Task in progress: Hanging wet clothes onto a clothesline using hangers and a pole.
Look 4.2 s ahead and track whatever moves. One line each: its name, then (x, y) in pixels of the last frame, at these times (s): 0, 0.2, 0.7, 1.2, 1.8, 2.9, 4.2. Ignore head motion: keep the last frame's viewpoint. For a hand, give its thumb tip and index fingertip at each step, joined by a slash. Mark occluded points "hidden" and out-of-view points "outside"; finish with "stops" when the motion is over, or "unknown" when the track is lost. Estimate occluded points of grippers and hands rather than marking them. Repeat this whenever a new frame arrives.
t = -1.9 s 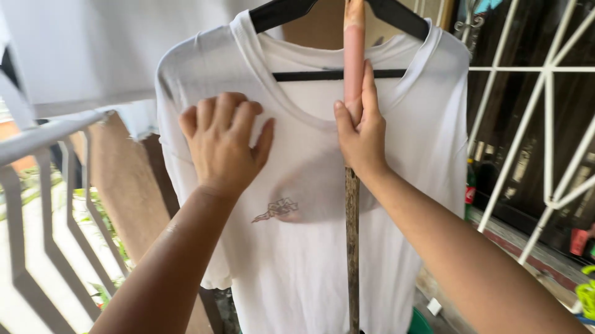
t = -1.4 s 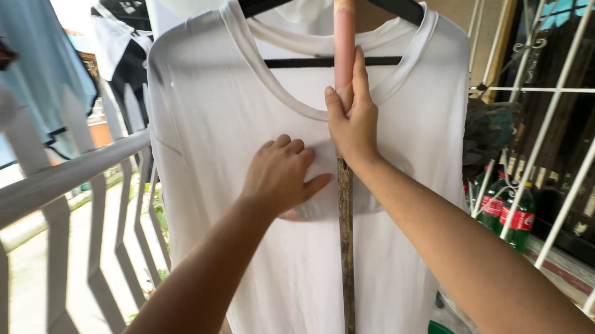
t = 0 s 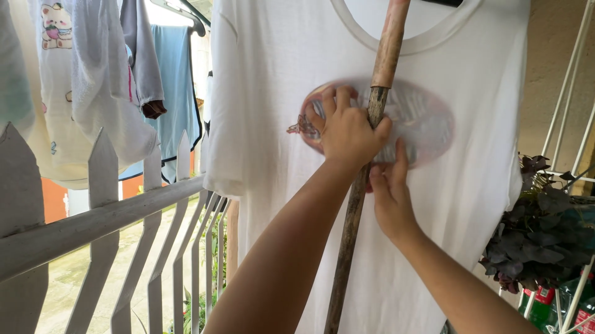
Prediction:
white T-shirt on black hanger: (358, 172) (366, 172) (369, 169) (336, 127) (326, 108) (364, 92) (304, 82)
wooden pole with orange tip: (361, 181) (369, 177) (362, 169) (330, 117) (320, 103) (330, 79) (339, 70)
left hand: (386, 123)/(366, 129) (395, 111)/(372, 118) (382, 123)/(360, 105) (333, 131)/(320, 117) (326, 131)/(302, 118) (347, 88)/(320, 66) (348, 98)/(328, 77)
right hand: (375, 172)/(399, 143) (373, 187)/(384, 168) (369, 152)/(351, 150) (333, 105)/(324, 103) (316, 111)/(328, 108) (320, 63)/(312, 62) (334, 72)/(329, 75)

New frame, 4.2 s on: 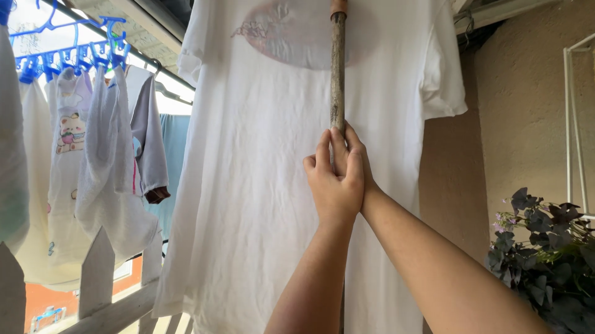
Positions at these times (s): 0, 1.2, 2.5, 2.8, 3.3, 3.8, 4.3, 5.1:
white T-shirt on black hanger: (302, 139) (295, 239) hidden hidden hidden hidden hidden hidden
wooden pole with orange tip: (338, 125) (548, 333) outside outside outside hidden outside outside
left hand: (355, 152)/(327, 132) (487, 329)/(470, 302) outside outside outside outside outside unknown
right hand: (334, 128)/(327, 131) (475, 281)/(485, 272) outside outside outside outside unknown

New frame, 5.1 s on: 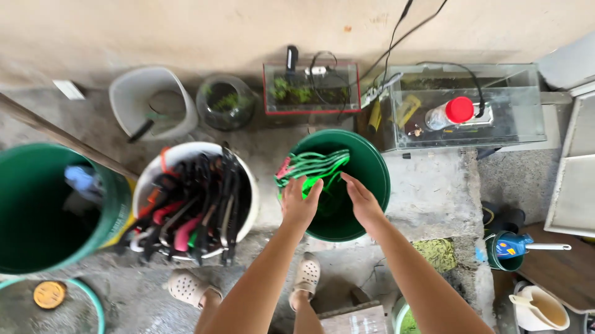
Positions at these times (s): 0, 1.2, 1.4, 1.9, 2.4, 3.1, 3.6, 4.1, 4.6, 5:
green bucket of green hangers: (335, 184) (346, 184) (341, 181) (335, 166) (341, 160) stops
white bucket of black hangers: (195, 202) (195, 202) (195, 202) (195, 202) (195, 202) (183, 184) (191, 189) (301, 255) hidden outside
left hand: (321, 184)/(304, 177) (289, 178)/(296, 182) (279, 175)/(293, 179) (273, 169)/(275, 168) (213, 172)/(222, 172) (190, 173)/(191, 172) (156, 189)/(149, 203) (169, 186)/(179, 182) (398, 155)/(387, 168) (513, 195)/(500, 205)
right hand: (349, 183)/(342, 175) (381, 218)/(391, 202) (379, 213)/(388, 198) (363, 192)/(378, 191) (270, 194)/(274, 185) (259, 202)/(259, 203) (274, 206)/(275, 205) (344, 211)/(335, 219) (585, 249)/(534, 245) (586, 306)/(575, 288)

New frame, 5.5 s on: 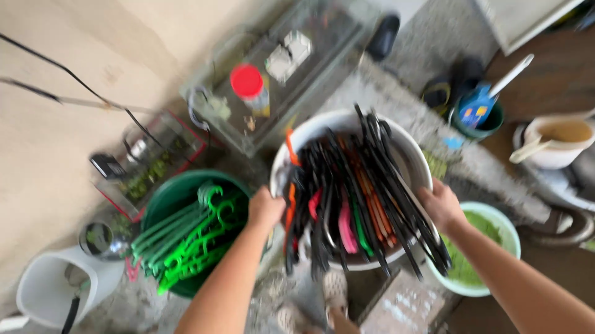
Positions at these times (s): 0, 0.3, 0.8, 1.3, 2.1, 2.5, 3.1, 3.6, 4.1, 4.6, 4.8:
white bucket of black hangers: (351, 190) (327, 183) (308, 179) (364, 166) stops
left hand: (278, 197)/(271, 194) (265, 203)/(260, 202) (249, 188)/(256, 194) (175, 261)/(183, 254) outside outside outside outside outside outside outside
right hand: (421, 189)/(418, 184) (391, 182)/(387, 172) (373, 169)/(373, 164) (234, 186)/(235, 170) outside outside outside (154, 329)/(157, 319) (165, 316)/(168, 290) (77, 322)/(103, 308) outside

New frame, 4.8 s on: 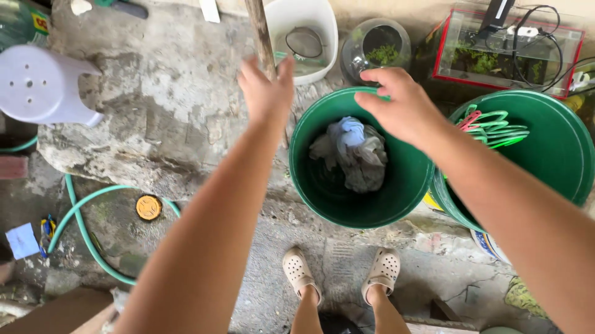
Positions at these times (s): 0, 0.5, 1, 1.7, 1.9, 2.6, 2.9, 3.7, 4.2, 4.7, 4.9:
wooden pole with orange tip: (265, 51) (267, 128) stops
green bucket of wet laundry: (361, 158) (361, 158) (361, 158) (361, 158) (361, 158) (352, 168) (351, 163) (340, 164) (335, 180) (328, 182) (328, 182)
small white garment with blue dots: hidden hidden hidden hidden hidden hidden hidden (347, 172) (332, 180) (349, 173) (348, 173)
left hand: (290, 60)/(251, 56) (401, 171)/(387, 163) (578, 207)/(563, 201) (450, 171)/(442, 174) (383, 182)/(378, 176) (310, 189)/(310, 183) (307, 182)/(308, 176) (303, 181)/(300, 177) (296, 185)/(296, 184) (338, 194)/(328, 167) (322, 189)/(309, 169)
right hand: (358, 99)/(362, 84) (441, 172)/(460, 150) outside (534, 205)/(544, 191) (460, 193)/(461, 179) (337, 163)/(342, 151) (344, 145)/(340, 141) (354, 181)/(357, 182) (335, 174)/(344, 177) (374, 176)/(392, 169) (396, 165)/(392, 153)

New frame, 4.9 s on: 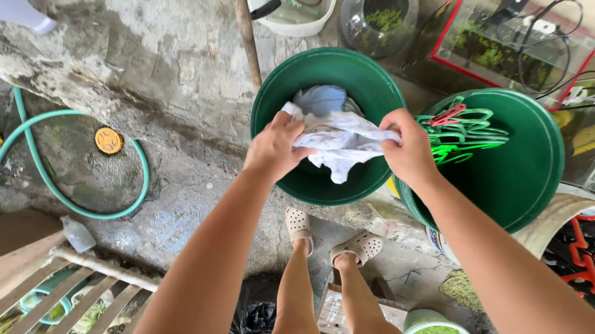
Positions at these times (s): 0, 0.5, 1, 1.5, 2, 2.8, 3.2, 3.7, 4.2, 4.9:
small white garment with blue dots: (339, 139) (324, 125) (332, 100) (314, 119) (338, 142) (330, 123) (364, 128) (360, 125) (332, 98) outside
left hand: (311, 151)/(302, 129) (278, 143)/(267, 102) (290, 114)/(303, 88) (260, 102)/(297, 90) (313, 99)/(344, 102) (319, 59)/(345, 83) (382, 124)/(370, 124) (365, 124)/(356, 123) (236, 20)/(275, 52) unknown
right hand: (386, 140)/(386, 128) (371, 116)/(361, 95) (381, 112)/(397, 90) (362, 111)/(346, 107) (372, 92)/(342, 104) (330, 132)/(345, 123) (300, 172)/(297, 164) (318, 178)/(314, 166) (443, 100)/(433, 102) outside

